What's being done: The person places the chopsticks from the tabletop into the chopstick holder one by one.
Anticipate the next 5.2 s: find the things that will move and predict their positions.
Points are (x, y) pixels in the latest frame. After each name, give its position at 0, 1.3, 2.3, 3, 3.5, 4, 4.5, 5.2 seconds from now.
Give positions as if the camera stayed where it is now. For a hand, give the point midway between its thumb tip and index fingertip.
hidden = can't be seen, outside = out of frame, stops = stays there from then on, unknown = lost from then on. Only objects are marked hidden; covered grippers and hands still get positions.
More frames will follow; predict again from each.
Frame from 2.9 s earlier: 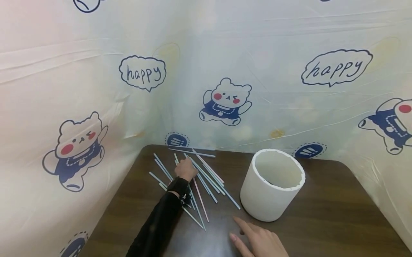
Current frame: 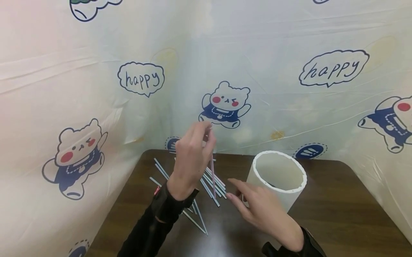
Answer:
pink chopstick: (213, 166) (250, 176) hidden hidden hidden hidden (265, 179) (265, 179)
left hand: (213, 130) (249, 175) (274, 154) (273, 173) (267, 181) (240, 155) (188, 157) (186, 173)
right hand: (226, 191) (243, 179) (268, 170) (271, 178) (267, 182) (269, 178) (246, 192) (221, 210)

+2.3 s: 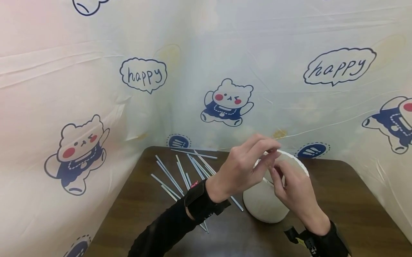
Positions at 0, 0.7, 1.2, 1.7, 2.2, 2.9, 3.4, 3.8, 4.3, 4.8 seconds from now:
light blue chopstick: (195, 198) (195, 198) (195, 198) (195, 198) (195, 198) (195, 198) (195, 200) (199, 196) (194, 181) (204, 155)
left hand: (279, 153) (276, 172) (270, 180) (242, 154) (189, 155) (187, 171) (188, 171) (186, 164) (193, 141) (200, 122)
right hand: (271, 169) (274, 177) (269, 181) (272, 177) (249, 191) (223, 209) (223, 209) (228, 205) (235, 195) (235, 186)

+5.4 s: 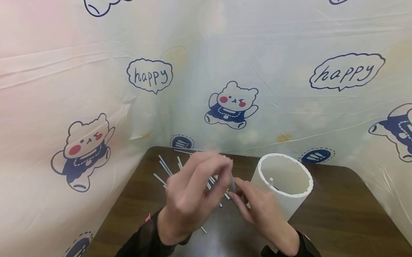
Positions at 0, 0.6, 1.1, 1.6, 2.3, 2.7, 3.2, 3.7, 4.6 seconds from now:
light blue chopstick: (232, 180) (247, 180) (267, 162) (270, 165) hidden hidden hidden hidden hidden
left hand: (230, 164) (244, 190) (263, 164) (271, 166) (266, 175) (242, 157) (189, 153) (175, 166) (175, 167)
right hand: (230, 191) (246, 181) (265, 166) (267, 170) (263, 179) (258, 172) (236, 189) (228, 202) (227, 213)

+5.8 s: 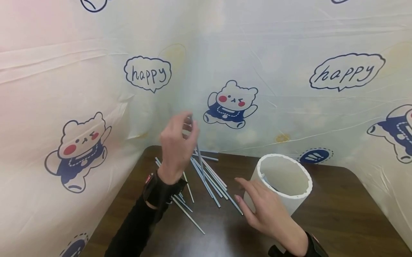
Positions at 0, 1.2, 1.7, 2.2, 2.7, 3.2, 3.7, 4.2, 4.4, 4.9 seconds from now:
light blue chopstick: (199, 153) (253, 188) (271, 169) (276, 174) (269, 174) (264, 180) stops
left hand: (191, 118) (240, 186) (261, 170) (271, 178) (270, 185) (262, 179) (208, 147) (177, 156) (177, 159) (177, 164)
right hand: (235, 191) (247, 190) (273, 173) (274, 177) (271, 179) (268, 178) (251, 200) (232, 215) (230, 217) (229, 219)

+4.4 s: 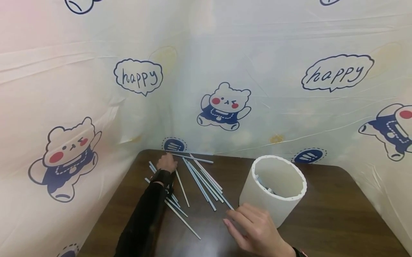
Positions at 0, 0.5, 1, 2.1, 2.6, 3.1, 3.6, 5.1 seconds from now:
pale green chopstick: (181, 183) (178, 186) (181, 188) (186, 154) (220, 172) (251, 206) (270, 188) (259, 180)
left hand: (172, 163) (171, 168) (172, 169) (182, 120) (211, 134) (247, 197) (262, 196) (248, 171)
right hand: (224, 222) (224, 224) (226, 225) (234, 211) (239, 201) (243, 212) (273, 185) (265, 183)

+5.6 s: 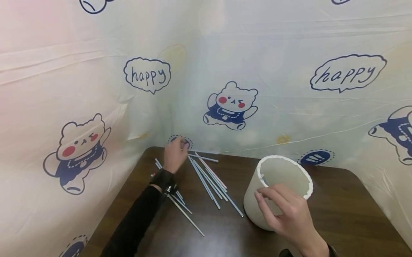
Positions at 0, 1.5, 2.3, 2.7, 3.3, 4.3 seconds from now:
light blue chopstick: (176, 192) (171, 183) (172, 164) (187, 155) (225, 185) (271, 181)
left hand: (185, 143) (153, 162) (153, 130) (170, 117) (216, 163) (261, 191)
right hand: (258, 198) (251, 206) (255, 203) (253, 201) (237, 201) (274, 178)

